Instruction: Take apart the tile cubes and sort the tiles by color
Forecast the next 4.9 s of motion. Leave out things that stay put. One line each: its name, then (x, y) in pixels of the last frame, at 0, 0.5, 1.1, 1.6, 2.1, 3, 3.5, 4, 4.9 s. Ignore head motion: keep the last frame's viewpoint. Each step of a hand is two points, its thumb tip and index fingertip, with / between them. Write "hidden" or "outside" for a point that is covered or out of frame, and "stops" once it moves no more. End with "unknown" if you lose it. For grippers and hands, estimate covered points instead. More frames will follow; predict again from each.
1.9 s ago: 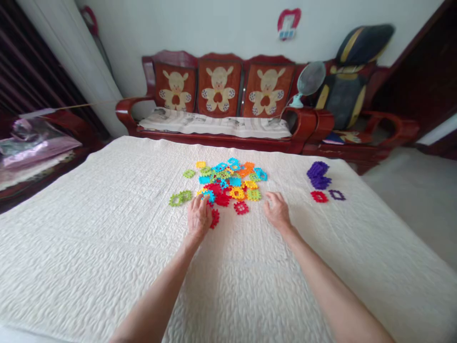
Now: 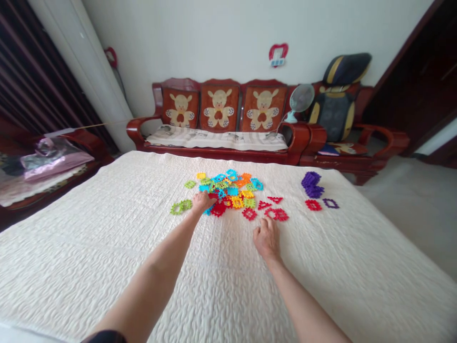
red toothed tile: (213, 197) (209, 199) (265, 200) (264, 202) (264, 202) (264, 202) (264, 202) hidden hidden
red square tile: (218, 209) (218, 209) (218, 209) (218, 209) (226, 205) (226, 205) (228, 197) (265, 200) (265, 200)
left hand: (216, 199)/(209, 196) (210, 198)/(207, 199) (248, 195)/(246, 191) (224, 211)/(220, 208) (224, 203)/(223, 204) (227, 209)/(222, 201) (232, 201)/(229, 198) (247, 192)/(247, 191) (218, 186)/(215, 182)

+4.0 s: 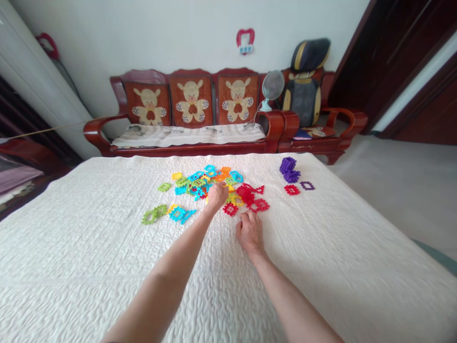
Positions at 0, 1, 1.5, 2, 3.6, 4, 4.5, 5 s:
left hand: (226, 187)/(226, 185) (196, 185)/(192, 181) (200, 186)/(197, 183) (224, 180)/(223, 185) (210, 186)/(207, 181) (228, 179)/(229, 180) (218, 194)/(222, 186) (232, 188)/(233, 183)

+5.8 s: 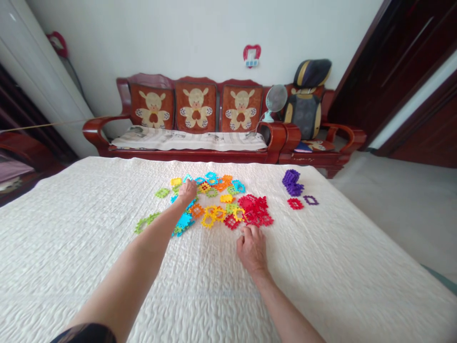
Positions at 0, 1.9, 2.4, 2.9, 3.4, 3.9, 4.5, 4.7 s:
solid red square tile: (193, 187) (207, 181) (245, 188) stops
left hand: (198, 187)/(197, 186) (212, 181)/(209, 184) (216, 212)/(218, 210) (219, 214)/(222, 210) (226, 208)/(231, 206) stops
right hand: (244, 236)/(240, 230) (244, 237)/(240, 232) (254, 233)/(250, 226) (267, 217)/(266, 213) (261, 221)/(261, 212) (258, 223)/(259, 211) (257, 225)/(259, 211) (261, 226)/(261, 209)

